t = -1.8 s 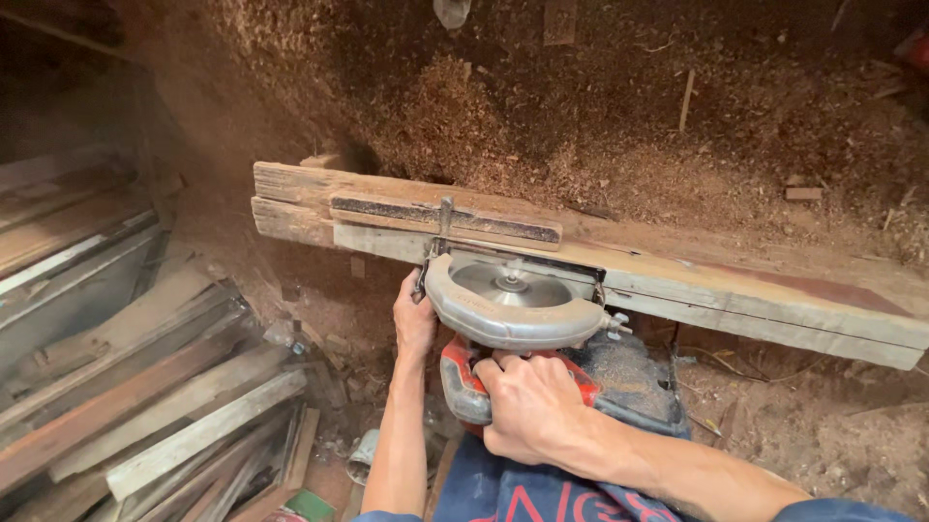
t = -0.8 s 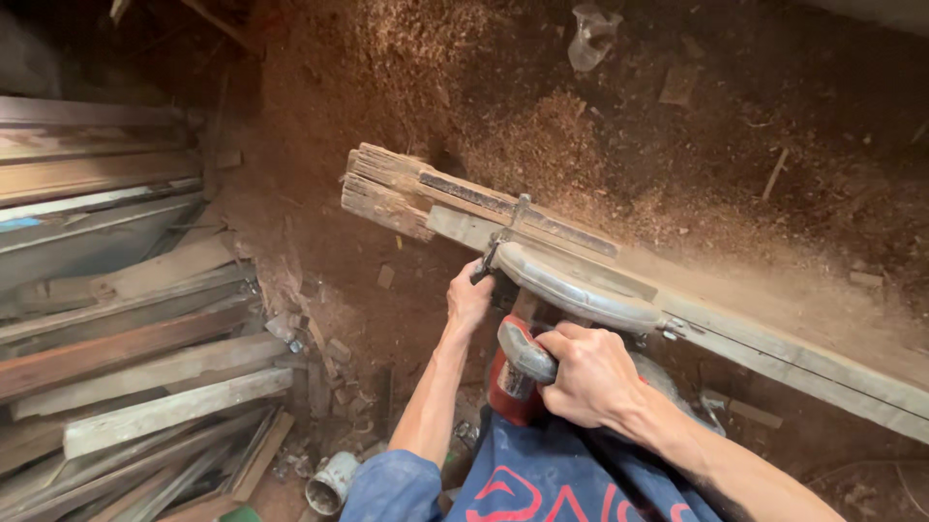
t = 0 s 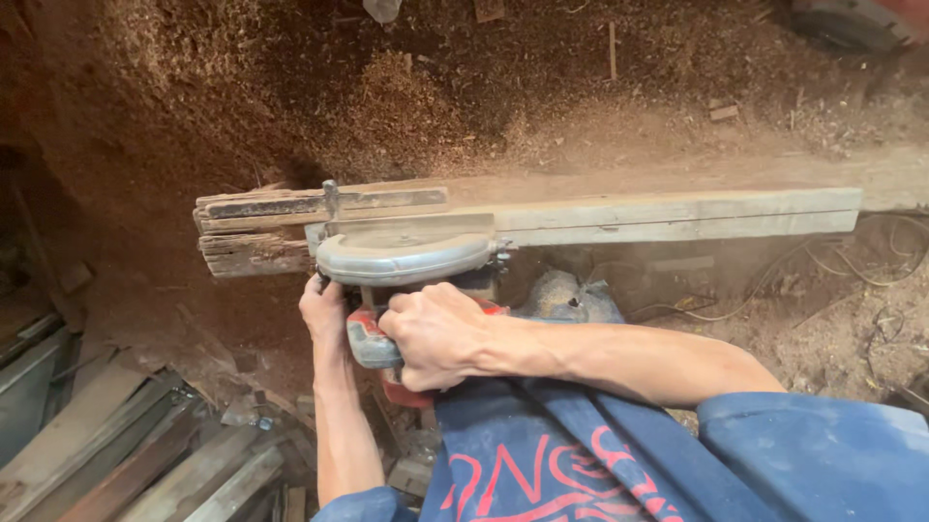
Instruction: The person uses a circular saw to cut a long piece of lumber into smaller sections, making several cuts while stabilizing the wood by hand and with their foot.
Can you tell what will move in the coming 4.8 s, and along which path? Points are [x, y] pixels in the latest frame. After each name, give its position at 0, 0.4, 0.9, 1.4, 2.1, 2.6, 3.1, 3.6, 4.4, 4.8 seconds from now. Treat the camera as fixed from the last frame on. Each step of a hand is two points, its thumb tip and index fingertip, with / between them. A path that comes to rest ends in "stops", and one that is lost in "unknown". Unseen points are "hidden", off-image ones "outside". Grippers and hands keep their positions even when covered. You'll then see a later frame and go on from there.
red and silver circular saw with edge guide: [406, 276] [390, 273] [343, 267] [299, 260] [533, 257] [587, 244] [615, 221] [606, 237] [628, 270] [624, 272]
left hand: [341, 272]/[344, 271] [323, 276]/[320, 270] [287, 265]/[289, 268] [242, 257]/[242, 252] [405, 313]/[393, 296] [542, 352]/[524, 325] [666, 215]/[615, 200] [641, 248]/[607, 243] [654, 278]/[626, 273] [649, 289]/[619, 282]
right hand: [415, 362]/[406, 341] [396, 366]/[390, 342] [333, 363]/[337, 337] [290, 346]/[263, 329] [577, 329]/[550, 279] [636, 298]/[626, 265] [657, 272]/[647, 218] [745, 194]/[739, 225] [747, 248]/[751, 232] [739, 252]/[747, 231]

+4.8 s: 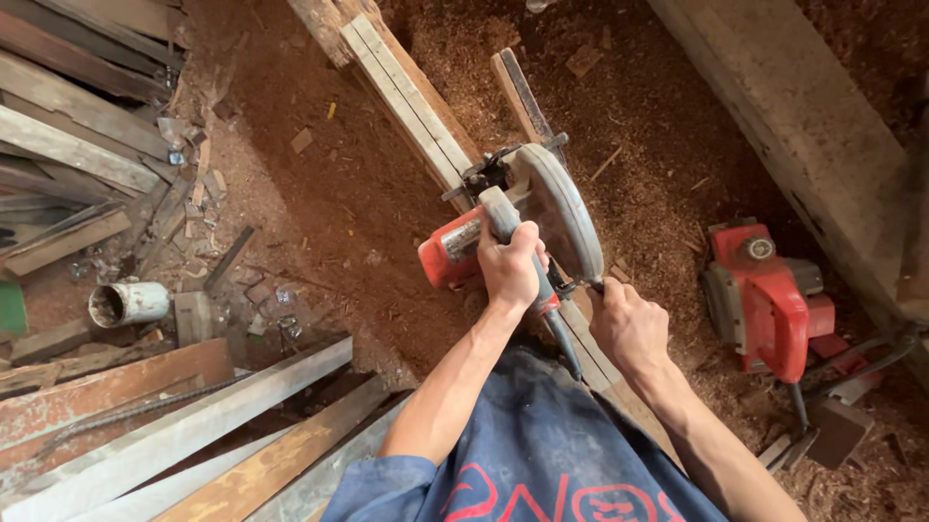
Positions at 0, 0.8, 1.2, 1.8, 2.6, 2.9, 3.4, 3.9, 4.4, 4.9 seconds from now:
red and silver circular saw with edge guide: [523, 225] [527, 226] [527, 234] [516, 216] [537, 203] [530, 186] [534, 212] [633, 395] [606, 401] [600, 393]
left hand: [530, 224]/[517, 213] [552, 247]/[538, 238] [556, 257]/[539, 246] [538, 243]/[521, 226] [554, 229]/[534, 220] [556, 238]/[533, 214] [373, 252]/[369, 244] [501, 316]/[500, 306] [559, 342]/[541, 315] [545, 333]/[528, 297]
right hand: [590, 291]/[605, 287] [601, 291]/[587, 301] [598, 296]/[604, 294] [592, 278]/[576, 287] [604, 268]/[603, 275] [570, 241]/[584, 227] [523, 256]/[531, 224] [597, 464]/[619, 422] [588, 474]/[598, 430] [590, 469]/[594, 436]

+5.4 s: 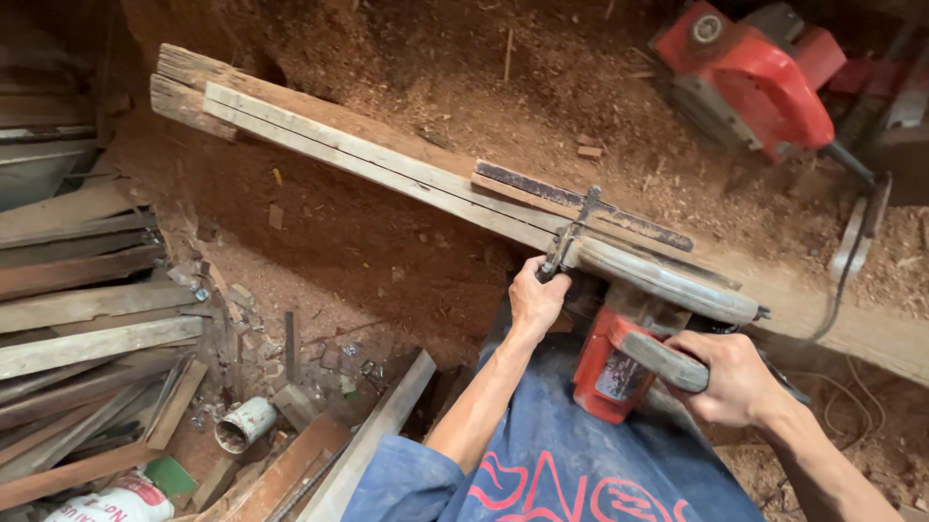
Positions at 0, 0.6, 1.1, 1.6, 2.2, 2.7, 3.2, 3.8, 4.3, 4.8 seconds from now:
red and silver circular saw with edge guide: [646, 302] [614, 293] [599, 284] [580, 281] [557, 277] [554, 270] [553, 266] [527, 259] [523, 255] [518, 257]
left hand: [563, 275]/[550, 260] [534, 268]/[520, 252] [520, 263]/[488, 240] [500, 263]/[490, 247] [479, 259]/[469, 239] [475, 255]/[458, 234] [471, 250]/[460, 233] [463, 237]/[437, 215] [450, 242]/[442, 224] [444, 241]/[429, 225]
right hand: [666, 384]/[662, 353] [638, 371]/[628, 342] [626, 361]/[611, 330] [610, 357]/[594, 325] [598, 350]/[579, 318] [593, 343]/[575, 312] [578, 341]/[563, 310] [544, 331]/[537, 303] [536, 331]/[524, 302] [540, 331]/[523, 296]

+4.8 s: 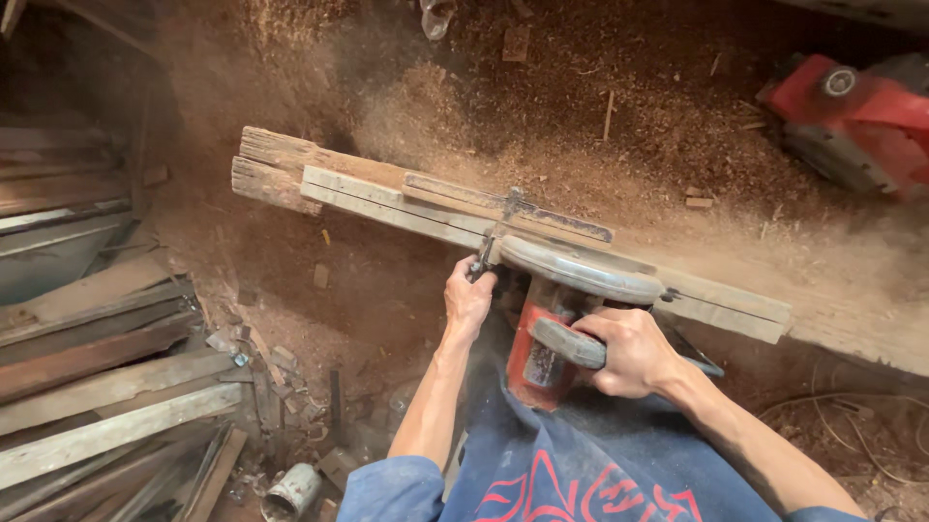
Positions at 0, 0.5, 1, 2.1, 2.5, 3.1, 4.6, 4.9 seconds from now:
red and silver circular saw with edge guide: [566, 294] [545, 294] [534, 290] [511, 288] [512, 286] [462, 274] [338, 228] [324, 256]
left hand: [491, 274]/[477, 257] [468, 277]/[461, 259] [456, 276]/[444, 256] [447, 273]/[440, 259] [444, 271]/[439, 257] [393, 266]/[380, 252] [283, 216]/[286, 207] [247, 258]/[212, 243]
right hand: [588, 372]/[571, 335] [578, 370]/[557, 337] [565, 366]/[543, 332] [526, 355]/[510, 324] [523, 354]/[508, 323] [485, 342]/[464, 308] [337, 288]/[316, 265] [401, 325]/[359, 299]

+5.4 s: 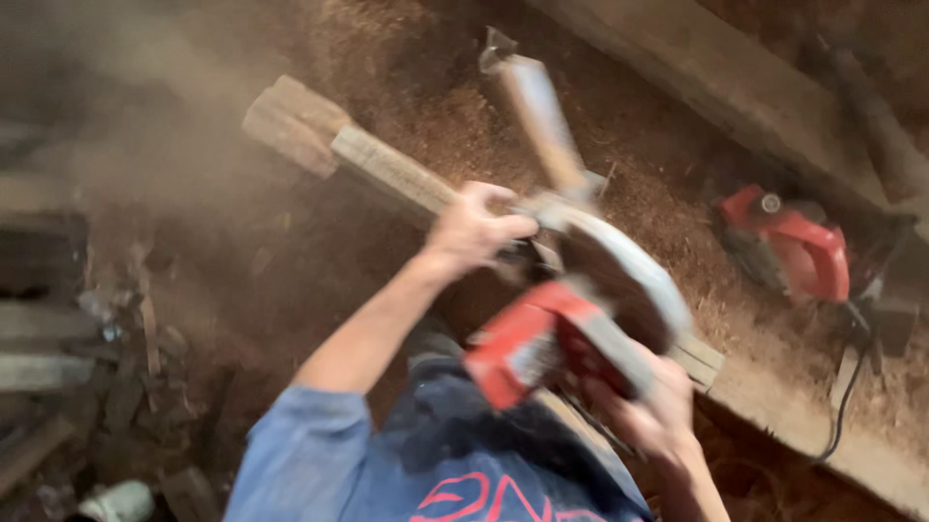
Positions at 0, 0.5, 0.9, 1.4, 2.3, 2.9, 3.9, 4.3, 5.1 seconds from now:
red and silver circular saw with edge guide: [588, 297] [750, 521] outside outside [635, 478] [641, 509] outside [751, 517] [593, 328]
long pale gray-painted lumber piece: [515, 254] [528, 248] [554, 258] [547, 245] [517, 210] [520, 215] [495, 240] [471, 257] [471, 257]
left hand: [523, 229]/[505, 204] [537, 285]/[554, 237] [561, 295]/[580, 213] [558, 282]/[591, 217] [490, 185]/[453, 183] [517, 230]/[509, 178] [491, 247]/[512, 229] [512, 332]/[505, 319] [618, 408]/[592, 382]
right hand: [615, 350]/[597, 338] [658, 459]/[661, 452] outside outside [620, 482]/[618, 486] [632, 517]/[632, 519] [619, 477]/[626, 474] outside/[683, 504] [608, 384]/[600, 345]

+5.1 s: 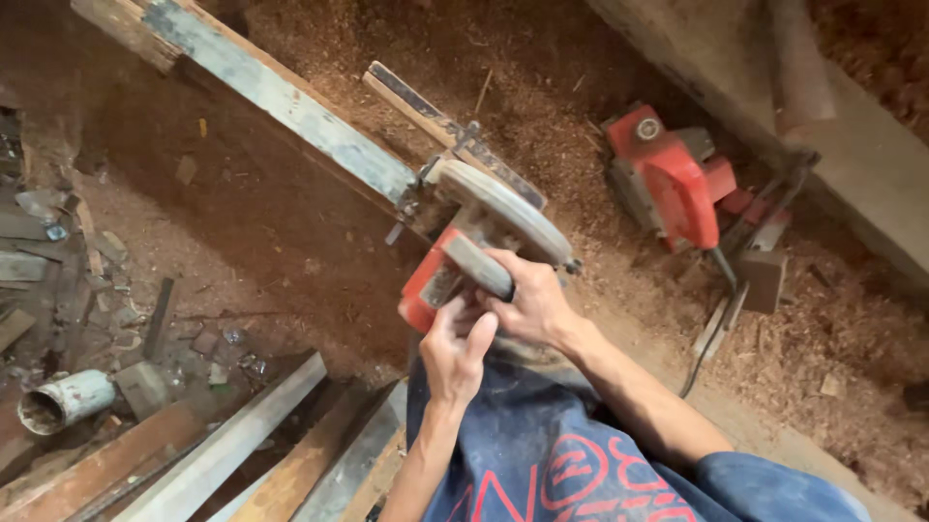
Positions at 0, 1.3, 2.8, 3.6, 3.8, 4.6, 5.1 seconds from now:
red and silver circular saw with edge guide: [479, 239] [500, 250] [492, 257] [484, 256] [479, 258] [630, 343] [592, 347]
left hand: [488, 319]/[473, 295] [534, 284]/[528, 288] [531, 266]/[533, 279] [531, 266]/[532, 276] [517, 299]/[516, 299] [423, 286]/[423, 298] [533, 307]/[515, 286]
right hand: [487, 297]/[484, 258] [559, 305]/[580, 262] [578, 287]/[591, 264] [588, 261]/[584, 274] [530, 314]/[543, 274] [596, 406]/[617, 372] [595, 425]/[581, 373]

